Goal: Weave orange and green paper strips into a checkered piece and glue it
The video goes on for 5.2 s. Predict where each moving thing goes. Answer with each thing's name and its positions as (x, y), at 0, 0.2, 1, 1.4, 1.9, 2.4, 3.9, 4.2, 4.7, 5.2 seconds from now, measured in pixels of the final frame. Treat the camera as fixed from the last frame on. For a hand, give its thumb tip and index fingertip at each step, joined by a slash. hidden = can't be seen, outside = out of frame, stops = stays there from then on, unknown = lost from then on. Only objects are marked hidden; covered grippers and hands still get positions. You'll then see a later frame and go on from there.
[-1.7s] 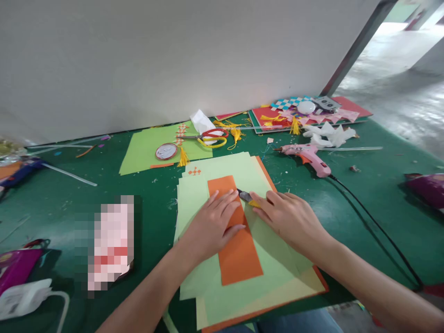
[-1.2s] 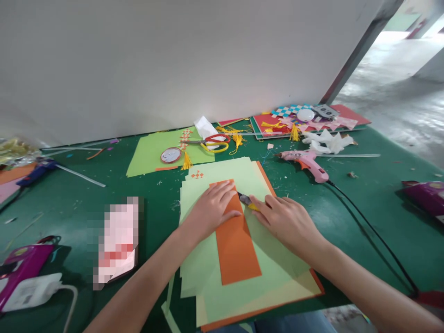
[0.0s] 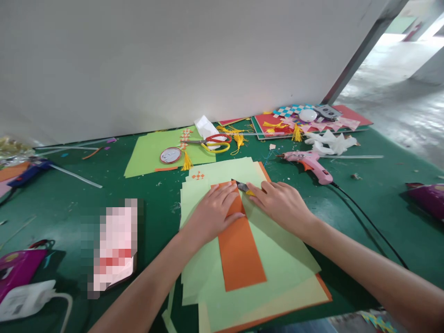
yellow utility knife: (248, 191) (252, 186) (274, 187) stops
orange paper strip: (237, 236) (238, 236) (237, 238) (238, 202) (223, 183) (225, 193) (228, 239) (229, 231) (228, 244) (226, 244)
left hand: (244, 215)/(240, 195) (244, 215)/(239, 195) (231, 205)/(233, 192) (215, 202)/(238, 210) (218, 192)/(225, 198) (219, 193)/(228, 192) (247, 216)/(246, 216) (242, 212)/(245, 217) (247, 214)/(250, 227) (245, 212)/(248, 226)
right hand: (255, 195)/(250, 184) (257, 190)/(252, 180) (261, 281)/(248, 263) (259, 198)/(268, 214) (245, 164)/(244, 188) (238, 182)/(246, 203) (226, 192)/(227, 201) (235, 183)/(235, 194) (229, 191)/(233, 206) unknown

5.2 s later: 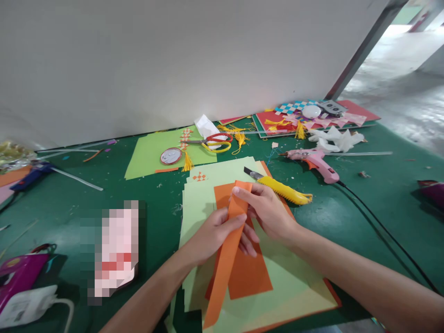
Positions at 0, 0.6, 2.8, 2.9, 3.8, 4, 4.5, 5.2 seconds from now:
orange paper strip: (229, 248) (230, 251) (229, 250) (229, 250) (232, 239) (232, 237) (233, 236) (227, 229)
left hand: (248, 214)/(252, 229) (244, 206)/(258, 231) (243, 205)/(258, 233) (244, 207)/(257, 234) (245, 209)/(253, 230) (246, 209)/(254, 232) (244, 208)/(254, 230) (235, 201)/(245, 210)

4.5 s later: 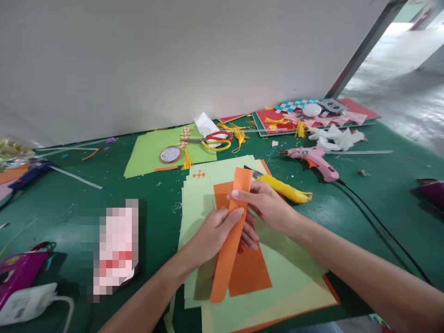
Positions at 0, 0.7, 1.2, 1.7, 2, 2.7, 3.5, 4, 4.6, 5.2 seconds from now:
orange paper strip: (232, 234) (227, 227) (231, 235) (232, 237) (232, 236) (241, 204) (246, 196) (245, 198) stops
left hand: (243, 206)/(253, 228) (234, 199)/(244, 209) (241, 205)/(251, 219) (242, 208)/(255, 225) (243, 205)/(251, 222) (245, 210)/(255, 228) (248, 212)/(257, 229) (246, 211)/(259, 231) stops
right hand: (232, 192)/(231, 202) (233, 191)/(246, 207) (240, 183)/(243, 189) (254, 163)/(248, 170) (234, 194)/(241, 209) (234, 199)/(234, 206) (238, 194)/(236, 195) stops

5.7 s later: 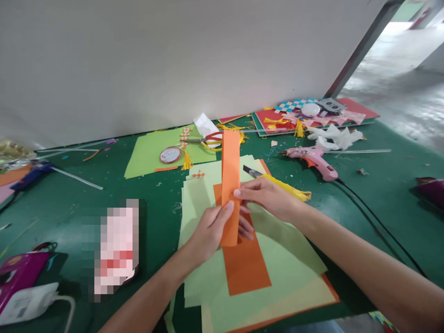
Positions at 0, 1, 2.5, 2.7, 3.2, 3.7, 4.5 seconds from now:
orange paper strip: (230, 189) (230, 189) (219, 183) (216, 181) (230, 189) (236, 194) (236, 204)
left hand: (236, 201)/(248, 214) (234, 202)/(234, 227) (226, 195)/(214, 216) (222, 194)/(212, 214) (233, 202)/(232, 225) (240, 210)/(219, 227) (238, 210)/(220, 230)
right hand: (234, 193)/(247, 209) (228, 207)/(241, 220) (230, 236)/(240, 243) (230, 235)/(236, 245) (234, 211)/(245, 213) (240, 195)/(250, 200) (234, 201)/(239, 208)

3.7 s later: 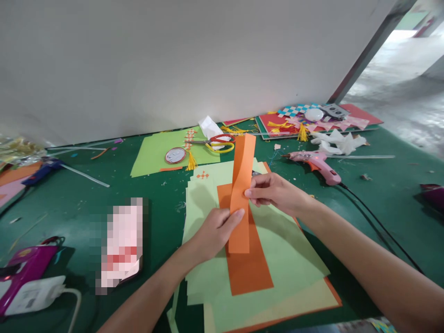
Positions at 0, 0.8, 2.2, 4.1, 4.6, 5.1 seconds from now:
orange paper strip: (241, 194) (240, 204) (237, 219) (229, 259) (228, 258) (226, 264)
left hand: (244, 210)/(224, 226) (243, 210)/(224, 229) (239, 207)/(221, 226) (242, 208)/(243, 231) (243, 210)/(240, 235) (247, 213)/(244, 240)
right hand: (244, 195)/(254, 201) (239, 201)/(243, 208) (240, 200)/(249, 207) (246, 185)/(251, 196) (247, 211)/(248, 215) (261, 189)/(264, 192)

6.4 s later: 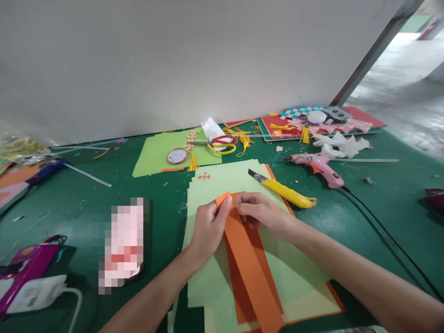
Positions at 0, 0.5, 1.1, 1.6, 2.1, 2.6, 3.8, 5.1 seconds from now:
orange paper strip: (246, 258) (237, 243) (231, 215) (223, 201) (199, 181) (235, 261) (231, 248) (240, 203)
left hand: (232, 199)/(215, 218) (217, 188)/(205, 208) (231, 196)/(217, 212) (231, 196)/(220, 209) (213, 185)/(207, 202) (229, 212)/(241, 211) (232, 202)/(229, 212) (237, 203)/(221, 219)
right hand: (239, 212)/(244, 215) (237, 218)/(244, 221) (239, 210)/(245, 214) (240, 210)/(244, 213) (243, 212)/(250, 214) (238, 194)/(243, 208) (241, 195)/(241, 201) (240, 201)/(247, 206)

